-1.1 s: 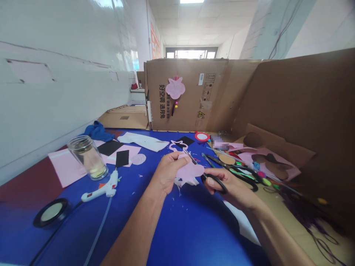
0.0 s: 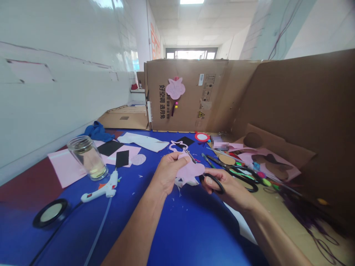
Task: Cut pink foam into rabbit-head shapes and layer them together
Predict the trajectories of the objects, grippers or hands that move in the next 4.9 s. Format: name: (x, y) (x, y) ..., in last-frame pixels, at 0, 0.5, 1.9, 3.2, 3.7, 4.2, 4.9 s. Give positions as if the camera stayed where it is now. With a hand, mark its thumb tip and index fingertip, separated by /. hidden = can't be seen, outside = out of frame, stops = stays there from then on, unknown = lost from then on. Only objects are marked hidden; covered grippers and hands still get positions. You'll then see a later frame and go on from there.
pink foam rabbit-head cutout: (189, 169) (189, 171) (185, 178) (182, 161) (182, 162) (182, 160) (184, 156)
black-handled scissors: (202, 172) (203, 173) (205, 179) (200, 171) (204, 173) (199, 173) hidden
left hand: (192, 158)/(190, 161) (192, 159)/(190, 163) (192, 167)/(191, 170) (182, 155)/(180, 155) (180, 153)/(176, 155) (177, 152)/(176, 152) (179, 153)/(180, 153)
right hand: (205, 180)/(206, 188) (205, 182)/(207, 189) (205, 188)/(197, 185) (204, 182)/(202, 182) (213, 180)/(204, 177) (200, 172)/(196, 164) (185, 163)/(188, 163)

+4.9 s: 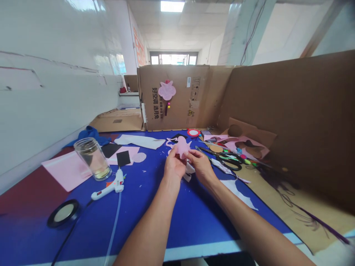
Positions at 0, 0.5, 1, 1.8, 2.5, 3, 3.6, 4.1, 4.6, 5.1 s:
pink foam rabbit-head cutout: (182, 148) (190, 153) (191, 159) (194, 159) (192, 160) stops
left hand: (178, 146)/(178, 146) (189, 150)/(186, 146) (194, 151)/(190, 153) (196, 151)/(191, 154) (193, 150)/(189, 151) stops
right hand: (185, 153)/(186, 153) (194, 151)/(196, 152) (193, 153)/(194, 153) (196, 148)/(194, 150) (194, 152)/(195, 154) stops

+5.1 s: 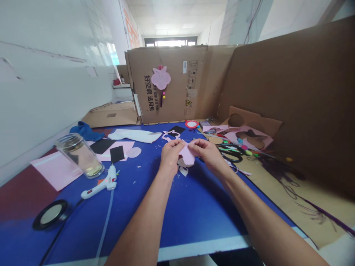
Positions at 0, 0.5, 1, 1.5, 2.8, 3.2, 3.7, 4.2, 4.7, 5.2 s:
pink foam rabbit-head cutout: (186, 154) (186, 154) (185, 153) (187, 153) (183, 152) (174, 148) (174, 147) (177, 148) (164, 143) (171, 146)
black-handled scissors: hidden hidden (202, 157) hidden hidden (202, 156) (201, 155) (184, 145) stops
bunch of white paper scraps: (184, 168) (184, 168) (184, 168) (184, 168) (184, 168) (184, 168) (184, 168) (184, 168) (184, 165) (244, 130)
left hand: (188, 143)/(184, 143) (186, 143)/(182, 144) (184, 142)/(181, 143) (187, 142)/(184, 141) (188, 143)/(183, 143) (174, 138)/(170, 138) (172, 138)/(170, 139) (176, 138)/(175, 137) (161, 133)/(160, 132) (169, 135)/(170, 135)
right hand: (189, 145)/(191, 147) (189, 144)/(189, 147) (198, 140)/(196, 139) (190, 150)/(190, 141) (189, 147)/(189, 140) (211, 155)/(204, 152) (207, 159)/(199, 151) (193, 153)/(188, 150) (185, 161)/(181, 162) (206, 140)/(204, 137)

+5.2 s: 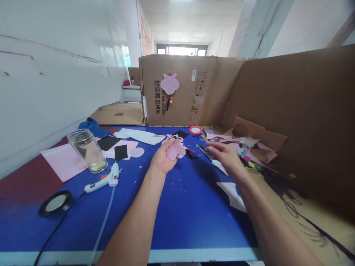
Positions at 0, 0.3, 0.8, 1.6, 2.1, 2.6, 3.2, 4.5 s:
pink foam rabbit-head cutout: (175, 150) (181, 154) stops
black-handled scissors: (189, 153) (193, 163) (196, 148) (191, 154) (190, 154) (190, 154) (190, 155) (199, 150)
left hand: (174, 139)/(175, 139) (181, 143)/(181, 143) (182, 140)/(178, 142) (186, 143)/(181, 145) (187, 144)/(182, 145) (187, 144)/(182, 146) (187, 145)/(182, 146) (182, 146)/(179, 142)
right hand: (210, 148)/(208, 144) (194, 162)/(188, 158) (198, 155)/(195, 148) (191, 160)/(191, 157) (190, 160)/(191, 157) (190, 160)/(191, 158) (189, 160)/(191, 158) (195, 154)/(194, 152)

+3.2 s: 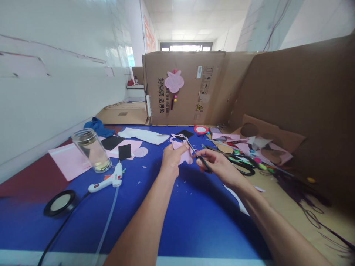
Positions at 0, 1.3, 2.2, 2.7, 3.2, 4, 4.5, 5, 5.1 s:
pink foam rabbit-head cutout: (183, 152) (185, 152) (194, 153) (204, 161) (198, 151) (190, 148) (185, 143) stops
black-handled scissors: (197, 156) (206, 151) (215, 146) (225, 143) (222, 144) (222, 142) (205, 147) (201, 149) (202, 149)
left hand: (192, 145)/(187, 146) (187, 146)/(184, 142) (194, 148)/(190, 145) (204, 160)/(199, 156) (197, 152)/(194, 149) (194, 145)/(192, 141) (184, 139)/(181, 135) stops
right hand: (195, 161)/(197, 159) (201, 155)/(200, 152) (205, 153)/(208, 145) (212, 147)/(214, 141) (208, 150)/(210, 144) (210, 148)/(208, 143) (199, 155)/(195, 152) (196, 156)/(194, 154) (196, 156)/(194, 154)

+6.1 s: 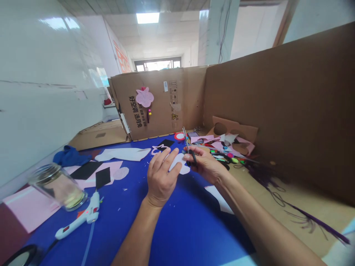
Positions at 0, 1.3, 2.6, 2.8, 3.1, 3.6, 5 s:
pink foam rabbit-head cutout: (180, 164) (168, 159) (187, 167) (187, 167) (187, 179) (185, 181) (172, 171)
black-handled scissors: (189, 149) (188, 150) (192, 147) (193, 149) (186, 163) (187, 159) (187, 168)
left hand: (181, 167)/(182, 166) (173, 158)/(169, 155) (174, 168)/(185, 165) (166, 166)/(175, 154) (185, 171)/(182, 167) (187, 175)/(180, 173) (173, 161)/(172, 161)
right hand: (184, 156)/(185, 149) (180, 156)/(185, 148) (187, 159)/(189, 148) (188, 160)/(189, 149) (185, 169)/(182, 161) (183, 166)/(184, 158) (188, 175)/(186, 173)

